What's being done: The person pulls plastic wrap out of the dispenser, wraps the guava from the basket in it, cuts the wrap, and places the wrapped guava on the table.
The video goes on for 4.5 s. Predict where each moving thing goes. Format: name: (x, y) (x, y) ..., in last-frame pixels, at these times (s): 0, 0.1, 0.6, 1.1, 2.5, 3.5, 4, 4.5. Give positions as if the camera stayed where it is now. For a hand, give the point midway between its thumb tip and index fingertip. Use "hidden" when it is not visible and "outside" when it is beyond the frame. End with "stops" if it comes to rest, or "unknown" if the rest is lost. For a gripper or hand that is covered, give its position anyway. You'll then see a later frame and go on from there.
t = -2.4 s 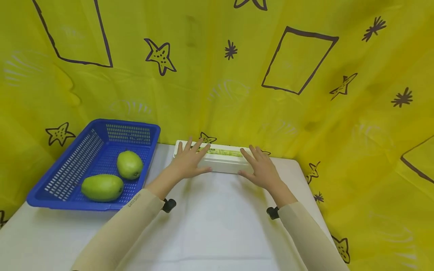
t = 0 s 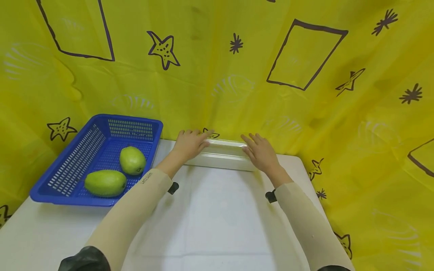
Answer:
left hand: (215, 137) (215, 135) (214, 134) (208, 133) (204, 138) (197, 145) (196, 151) (196, 150)
right hand: (245, 142) (244, 143) (242, 143) (243, 136) (238, 137) (249, 152) (249, 157) (250, 156)

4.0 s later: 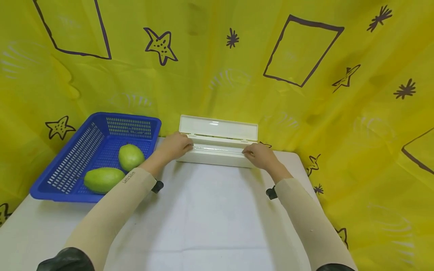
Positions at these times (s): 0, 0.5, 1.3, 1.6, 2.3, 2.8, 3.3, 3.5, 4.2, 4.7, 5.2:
left hand: (194, 148) (194, 148) (197, 145) (200, 144) (198, 141) (201, 144) (198, 141) (198, 139) (192, 138) stops
right hand: (247, 154) (248, 153) (250, 142) (250, 139) (251, 138) (251, 138) (251, 139) (252, 139) (254, 142) stops

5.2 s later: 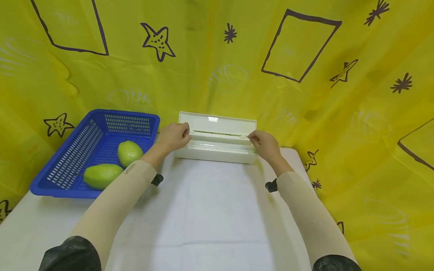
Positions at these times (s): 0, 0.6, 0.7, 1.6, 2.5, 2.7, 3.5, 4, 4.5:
clear plastic wrap sheet: (218, 142) (217, 140) (217, 141) (218, 137) (218, 135) stops
left hand: (189, 135) (189, 134) (189, 134) (190, 129) (189, 124) (189, 124) (188, 121) stops
right hand: (253, 139) (254, 138) (254, 138) (257, 133) (258, 132) (258, 131) (260, 130) stops

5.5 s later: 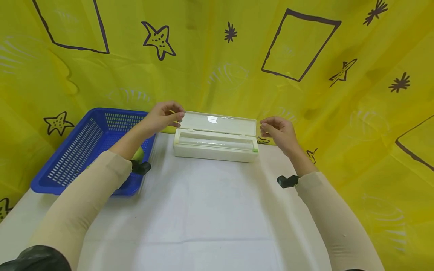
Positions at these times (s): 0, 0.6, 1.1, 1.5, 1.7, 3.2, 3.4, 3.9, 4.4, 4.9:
clear plastic wrap sheet: (220, 129) (220, 128) (220, 128) (220, 127) (220, 128) (220, 142) (221, 141) (224, 136) (224, 130) (223, 127)
left hand: (186, 114) (186, 113) (186, 112) (186, 111) (186, 111) (179, 137) (180, 134) (180, 121) (179, 111) (179, 107)
right hand: (265, 125) (266, 123) (268, 122) (270, 120) (270, 120) (278, 152) (280, 150) (286, 135) (288, 125) (290, 120)

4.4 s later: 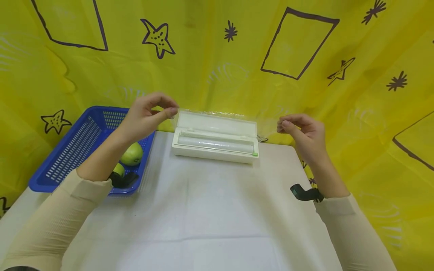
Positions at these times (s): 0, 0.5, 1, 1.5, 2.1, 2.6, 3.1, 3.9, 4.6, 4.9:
clear plastic wrap sheet: (223, 129) (222, 126) (219, 146) (216, 170) (213, 177) (213, 180) (214, 183) (212, 186) stops
left hand: (179, 109) (178, 105) (171, 146) (166, 187) (166, 207) (172, 214) (177, 211) (173, 218) (176, 213) (173, 206)
right hand: (287, 123) (289, 118) (283, 157) (270, 199) (255, 213) (253, 217) (251, 216) (249, 225) (252, 217) (244, 204)

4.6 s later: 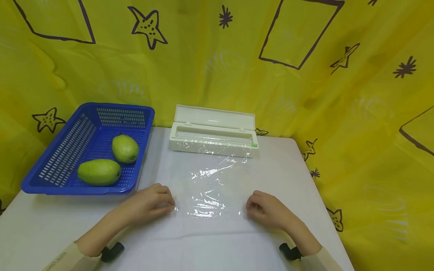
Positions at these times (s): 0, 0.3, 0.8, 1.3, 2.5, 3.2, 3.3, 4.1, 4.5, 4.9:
oblong green guava: (100, 172) (100, 172) (100, 172) (100, 172) (94, 171) (93, 155) (96, 154) (144, 151) (166, 157) (183, 167)
left hand: (174, 210) (170, 204) (134, 184) (96, 167) (97, 167) (90, 148) (93, 147) (140, 155) (161, 164) (180, 172)
right hand: (252, 212) (243, 200) (204, 180) (151, 169) (112, 170) (100, 156) (102, 156) (153, 153) (176, 160) (192, 170)

